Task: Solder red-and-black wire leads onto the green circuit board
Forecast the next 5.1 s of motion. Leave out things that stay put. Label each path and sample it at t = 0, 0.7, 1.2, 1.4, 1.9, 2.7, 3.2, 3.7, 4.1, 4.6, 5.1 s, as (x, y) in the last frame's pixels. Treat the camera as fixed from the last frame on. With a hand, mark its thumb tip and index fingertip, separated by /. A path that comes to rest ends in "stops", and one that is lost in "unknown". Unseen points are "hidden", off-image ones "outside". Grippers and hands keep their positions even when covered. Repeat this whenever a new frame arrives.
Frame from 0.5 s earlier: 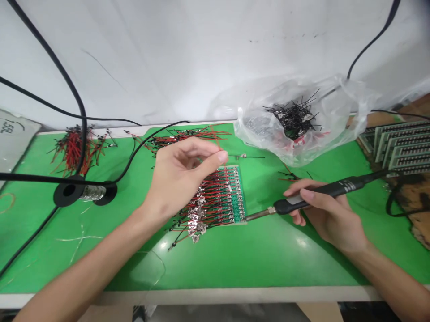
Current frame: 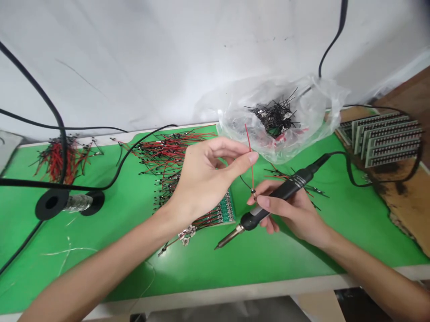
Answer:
black soldering iron: (274, 200) (277, 205) (280, 207) (280, 208) (282, 208) (281, 201) (292, 189) (290, 188) (288, 189) stops
red-and-black wire lead: (253, 170) (252, 171) (247, 180) (245, 181) (252, 176) (254, 171) (200, 178) (213, 197) (212, 195) (214, 198) (214, 198)
left hand: (263, 157)/(254, 157) (252, 201)/(257, 183) (259, 201)/(263, 206) (256, 199)/(261, 209) (264, 193)/(262, 193) (263, 166)/(254, 167) (203, 166)/(210, 161) (201, 204)/(208, 197) (198, 207)/(205, 196) (202, 207)/(207, 201) (203, 207)/(208, 202)
right hand: (254, 199)/(250, 204) (257, 204)/(258, 211) (258, 213)/(262, 218) (257, 213)/(260, 219) (261, 211)/(264, 216) (258, 205)/(264, 210) (284, 186)/(269, 187) (282, 188)/(270, 184) (279, 190)/(268, 185) (280, 188)/(269, 185) (279, 192)/(269, 188)

